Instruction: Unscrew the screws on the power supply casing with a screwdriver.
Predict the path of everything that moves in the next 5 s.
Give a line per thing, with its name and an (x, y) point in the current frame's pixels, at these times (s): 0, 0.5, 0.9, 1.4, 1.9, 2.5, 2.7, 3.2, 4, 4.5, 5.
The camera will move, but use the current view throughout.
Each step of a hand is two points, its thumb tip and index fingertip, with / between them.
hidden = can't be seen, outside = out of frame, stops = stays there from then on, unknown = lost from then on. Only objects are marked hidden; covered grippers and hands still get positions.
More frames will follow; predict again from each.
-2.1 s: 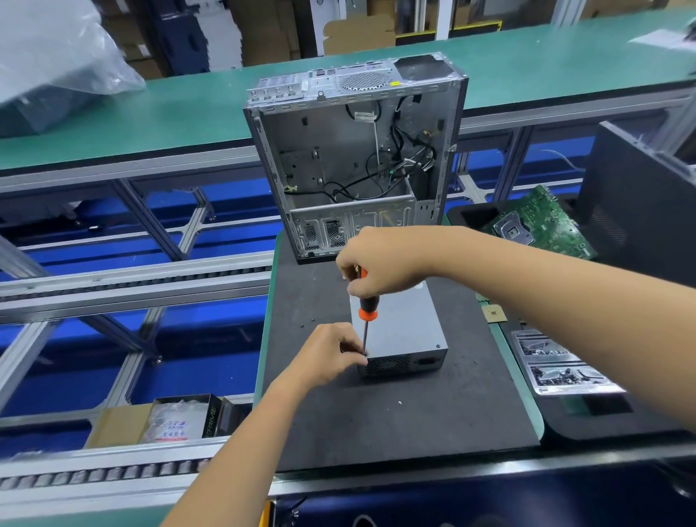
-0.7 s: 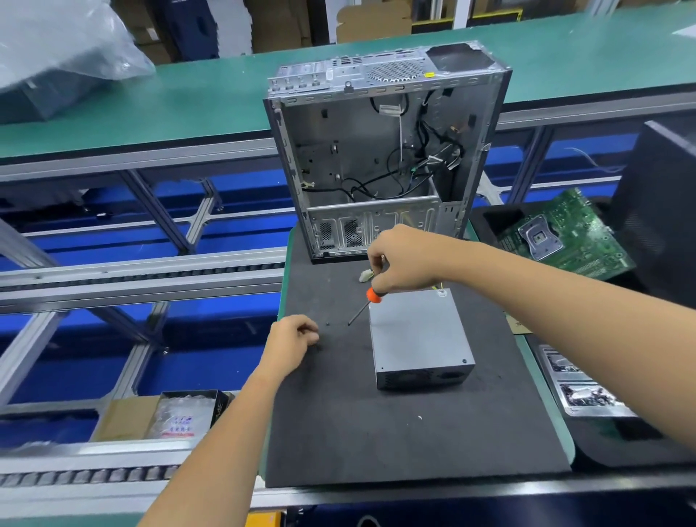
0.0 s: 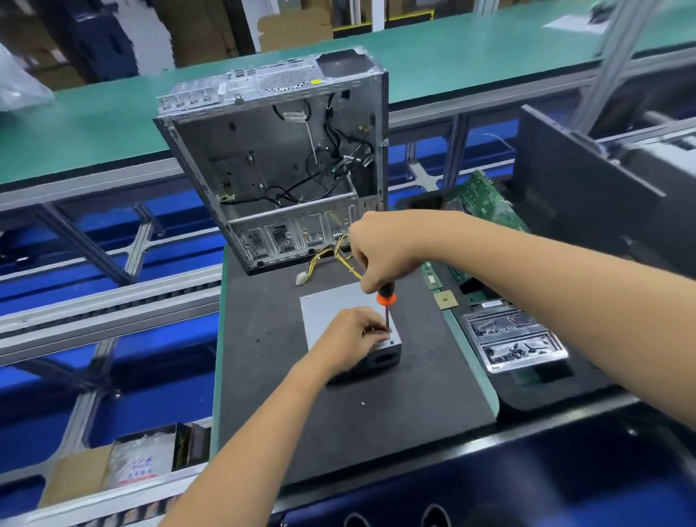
orange and black screwdriver: (386, 297) (396, 297) (397, 297) (396, 298) (393, 304) (392, 298) (389, 303) (394, 300) (393, 300) (393, 299) (404, 296)
left hand: (383, 333)/(386, 333) (385, 336)/(390, 339) (383, 336)/(391, 342) (385, 336)/(390, 341) (384, 339)/(391, 340) (393, 341)/(394, 342) (391, 343)/(390, 342) (393, 344)/(392, 341) (393, 344)/(389, 342) (391, 346)/(392, 339) (396, 344)/(395, 339)
right hand: (369, 280)/(391, 271) (380, 279)/(402, 270) (383, 275)/(401, 269) (382, 276)/(401, 268) (376, 281)/(402, 278) (353, 262)/(396, 264) (370, 285)/(392, 277) (381, 277)/(379, 272) (380, 278)/(377, 275) (389, 289)/(376, 283) (388, 266)/(403, 263)

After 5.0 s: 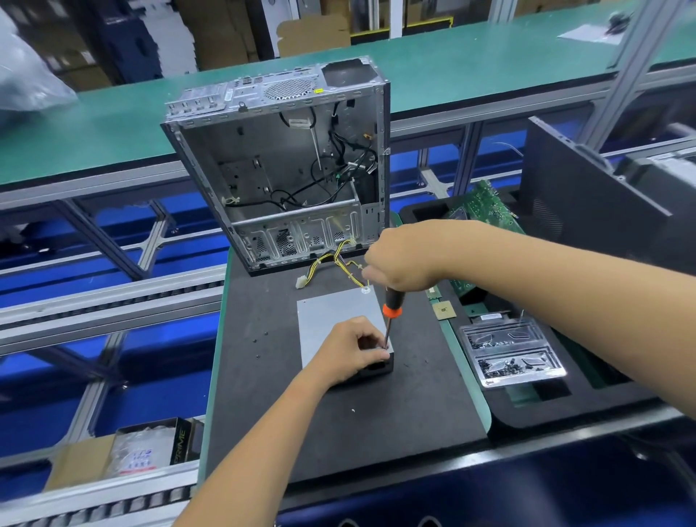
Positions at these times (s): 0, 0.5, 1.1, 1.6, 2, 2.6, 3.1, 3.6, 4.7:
right hand: (378, 277)/(394, 274) (364, 268)/(376, 272) (370, 300)/(369, 299) (356, 267)/(376, 266) (359, 263)/(376, 266) (376, 292)/(360, 283) (360, 287)/(371, 277) (345, 276)/(370, 276) (377, 298)/(376, 285)

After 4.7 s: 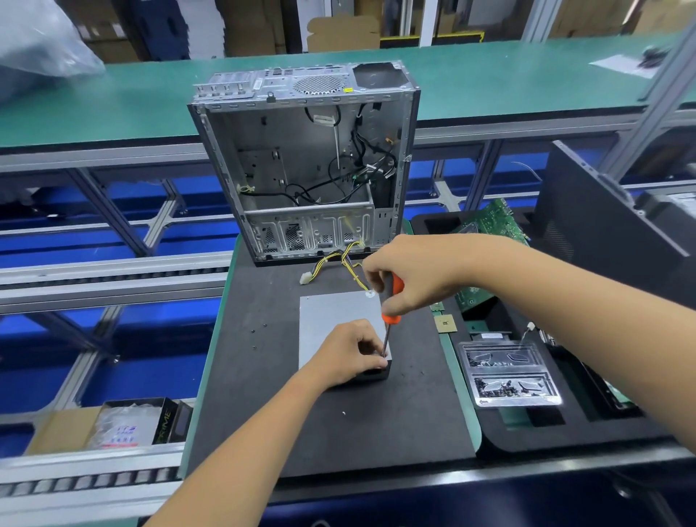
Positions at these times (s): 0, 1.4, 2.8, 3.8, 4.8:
orange and black screwdriver: (391, 314) (346, 284) (304, 276) (371, 342) (359, 268)
left hand: (385, 361)/(384, 356) (301, 307)/(308, 306) (231, 334)/(238, 331) (320, 374)/(309, 328) (303, 288)/(287, 316)
right hand: (384, 304)/(385, 291) (359, 264)/(365, 262) (315, 287)/(314, 289) (373, 373)/(366, 318) (368, 272)/(374, 274)

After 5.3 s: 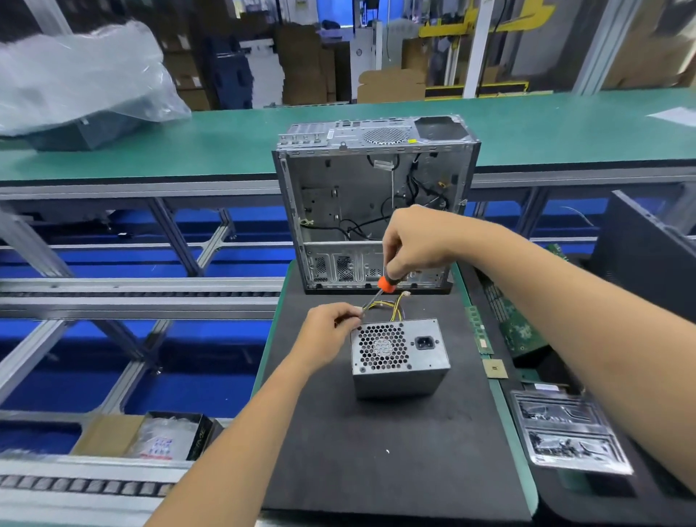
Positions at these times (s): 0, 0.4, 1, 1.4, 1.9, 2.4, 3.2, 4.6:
orange and black screwdriver: (387, 284) (375, 285) (373, 285) (366, 287) (366, 285) (353, 284) (352, 285) (364, 280)
right hand: (387, 275)/(389, 273) (370, 272)/(378, 267) (365, 273)/(378, 267) (362, 283)/(362, 272) (354, 264)/(378, 258) (325, 265)/(350, 261) (355, 268)/(343, 273) (375, 261)/(348, 251)

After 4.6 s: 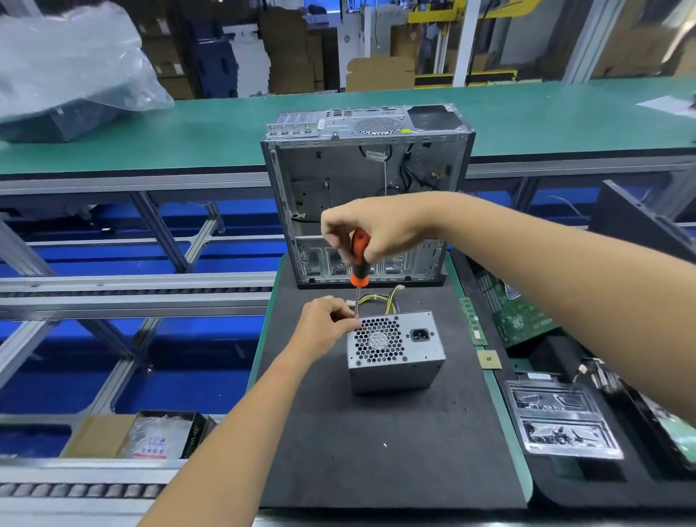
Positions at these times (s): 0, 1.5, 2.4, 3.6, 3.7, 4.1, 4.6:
orange and black screwdriver: (360, 276) (351, 278) (346, 278) (324, 290) (324, 287) (363, 276) (363, 259)
left hand: (359, 322)/(356, 322) (358, 322)/(349, 323) (358, 321)/(350, 324) (354, 320)/(350, 324) (356, 321)/(351, 325) (357, 318)/(348, 323) (304, 329)/(304, 334)
right hand: (371, 256)/(344, 246) (355, 259)/(334, 251) (309, 239)/(343, 239) (320, 305)/(310, 278) (296, 302)/(309, 278) (350, 244)/(364, 248) (370, 234)/(380, 235)

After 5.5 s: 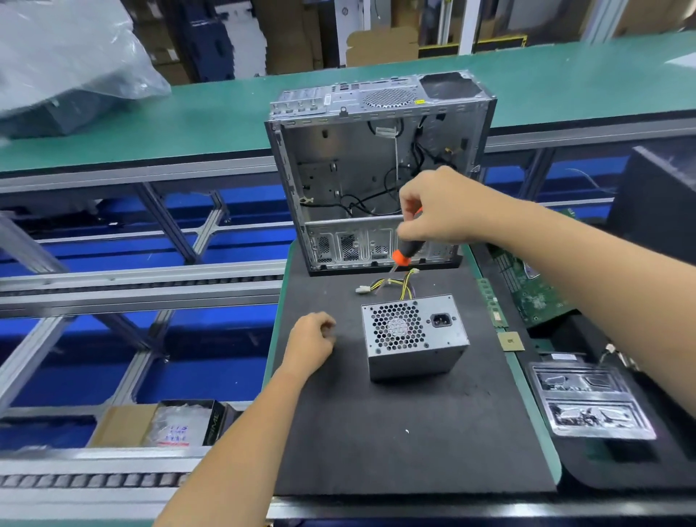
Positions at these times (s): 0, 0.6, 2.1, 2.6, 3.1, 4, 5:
orange and black screwdriver: (402, 256) (437, 259) (418, 260) (420, 253) stops
left hand: (329, 336)/(335, 327) (416, 303)/(420, 299) (411, 295)/(415, 297) stops
right hand: (403, 228)/(414, 226) (428, 234)/(448, 228) (390, 220)/(422, 229) (394, 233)/(414, 230) (395, 211)/(435, 219) (401, 210)/(426, 214) (425, 236)/(408, 230)

